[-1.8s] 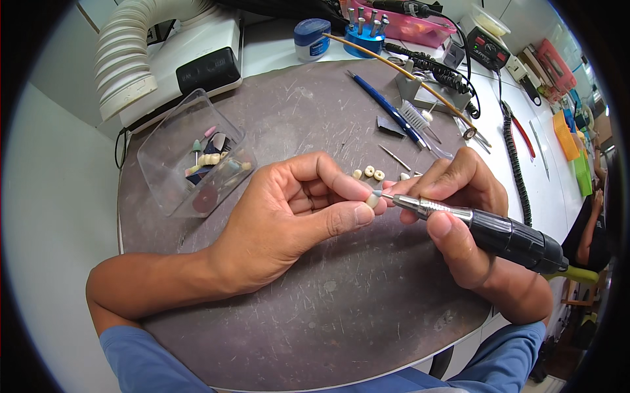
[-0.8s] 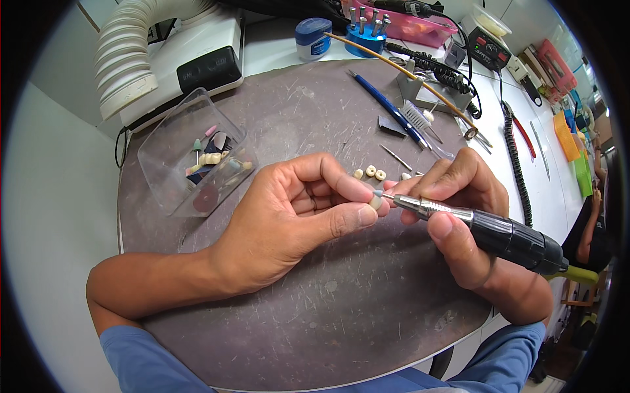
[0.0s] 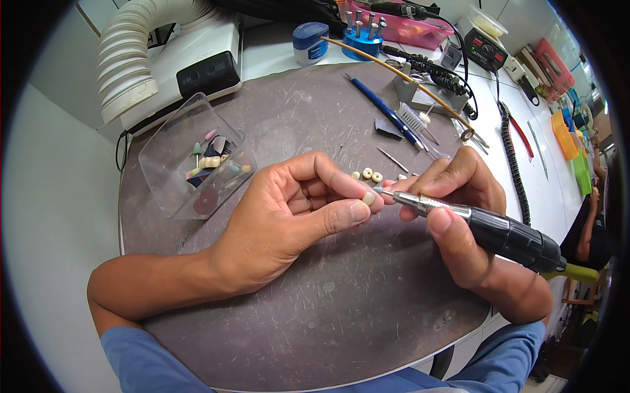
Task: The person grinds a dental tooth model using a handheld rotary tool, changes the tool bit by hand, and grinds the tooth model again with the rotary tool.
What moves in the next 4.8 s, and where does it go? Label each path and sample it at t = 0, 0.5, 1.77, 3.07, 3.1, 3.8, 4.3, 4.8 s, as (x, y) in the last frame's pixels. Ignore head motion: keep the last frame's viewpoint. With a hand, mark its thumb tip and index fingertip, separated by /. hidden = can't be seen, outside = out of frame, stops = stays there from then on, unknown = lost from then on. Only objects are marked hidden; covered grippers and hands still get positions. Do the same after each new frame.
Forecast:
black and silver rotary tool: (484, 227) (480, 229) (451, 239) (484, 215) (479, 211) (465, 230) (463, 233) (461, 238)
ivory tooth model: (368, 198) hidden hidden (366, 193) (357, 195) (369, 206) (371, 210) (372, 220)
right hand: (439, 211)/(435, 183) (433, 217)/(432, 184) (375, 232)/(378, 177) (407, 175)/(398, 157) (408, 169)/(400, 151) (386, 209)/(387, 173) (386, 213)/(387, 180) (383, 223)/(383, 186)

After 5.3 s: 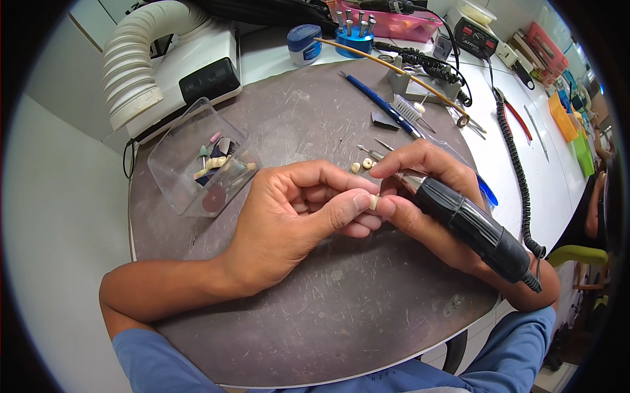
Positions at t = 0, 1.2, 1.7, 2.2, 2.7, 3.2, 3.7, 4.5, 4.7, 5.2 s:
black and silver rotary tool: (461, 216) (472, 205) (472, 250) (468, 254) (466, 255) (465, 257) (468, 255) (466, 257) (468, 255) (464, 261)
right hand: (381, 206)/(380, 170) (426, 199)/(401, 146) (410, 228)/(425, 193) (407, 237)/(425, 203) (405, 244)/(420, 202) (405, 244)/(419, 202) (404, 238)/(421, 204) (409, 243)/(418, 202) (410, 243)/(422, 202) (406, 247)/(417, 205)

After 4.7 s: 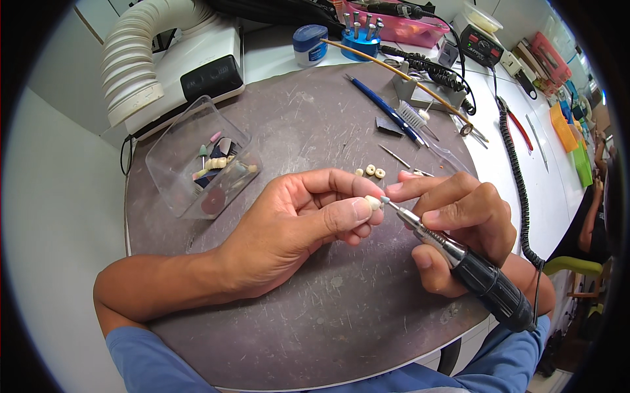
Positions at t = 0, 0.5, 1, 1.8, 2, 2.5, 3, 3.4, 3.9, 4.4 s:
black and silver rotary tool: (471, 267) (466, 273) (470, 267) (464, 273) (467, 271) (457, 274) (457, 273) (456, 271) (467, 278) (471, 226)
right hand: (413, 253)/(427, 213) (409, 257)/(422, 216) (409, 256)/(426, 212) (408, 253)/(424, 214) (405, 244)/(426, 212) (403, 254)/(418, 215) (402, 255)/(417, 213) (400, 252)/(417, 212) (407, 262)/(426, 217) (403, 211)/(404, 173)

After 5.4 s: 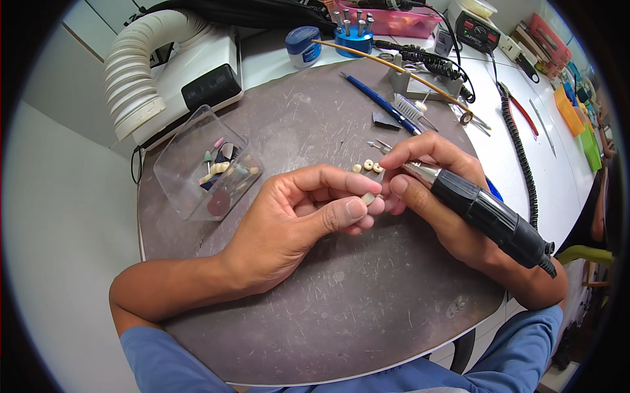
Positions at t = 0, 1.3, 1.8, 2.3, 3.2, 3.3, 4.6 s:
black and silver rotary tool: (471, 204) (483, 196) (482, 215) (480, 221) (479, 223) (479, 223) (475, 227)
ivory tooth model: (368, 198) (367, 199) (369, 199) (370, 201) (370, 200) (370, 199) (355, 183)
left hand: (358, 202)/(366, 182) (354, 201)/(358, 184) (358, 202)/(358, 187) (358, 203)/(353, 192) (358, 204)/(353, 193) (358, 203)/(352, 193) (348, 182)/(357, 169)
right hand: (397, 178)/(389, 161) (428, 171)/(413, 153) (415, 203)/(421, 181) (410, 212)/(415, 185) (415, 214)/(417, 187) (416, 214)/(417, 187) (414, 207)/(414, 176)

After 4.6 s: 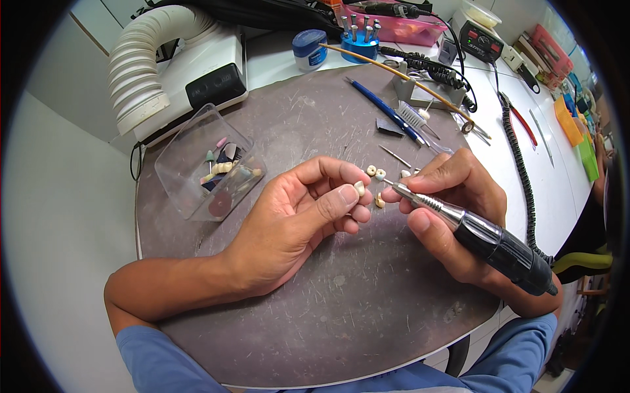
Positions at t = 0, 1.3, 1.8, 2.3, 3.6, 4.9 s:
black and silver rotary tool: (476, 234) (462, 255) (455, 260) (456, 255) (460, 254) (436, 273)
ivory tooth model: (359, 188) (363, 189) (363, 190) (362, 189) (362, 190) (336, 185)
left hand: (353, 186)/(362, 174) (359, 188)/(361, 176) (359, 190)/(359, 181) (357, 191)/(358, 181) (358, 188)/(360, 176) (332, 186)/(326, 175)
right hand: (417, 213)/(417, 183) (396, 223)/(406, 195) (392, 228)/(402, 200) (392, 225)/(401, 198) (396, 226)/(403, 198) (377, 225)/(393, 201)

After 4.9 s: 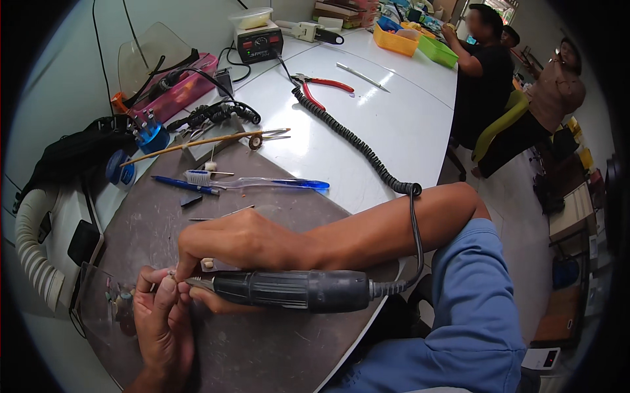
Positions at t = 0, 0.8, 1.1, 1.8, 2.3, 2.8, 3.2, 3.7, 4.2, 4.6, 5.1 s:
black and silver rotary tool: (281, 290) (282, 290) (282, 288) (271, 264) (265, 272) (268, 275) (265, 283) (265, 272) (267, 278) stops
left hand: (167, 278)/(162, 272) (166, 277)/(163, 270) (166, 276)/(162, 268) (172, 273)/(171, 261) (176, 277)/(174, 263) stops
right hand: (201, 289)/(191, 269) (200, 289)/(192, 270) (200, 290)/(191, 269) (214, 272)/(199, 254) (214, 278)/(200, 260) (217, 279)/(199, 262) (218, 285)/(199, 271) (218, 277)/(200, 257) (223, 280)/(201, 262) (220, 284)/(200, 264) (219, 286)/(200, 265)

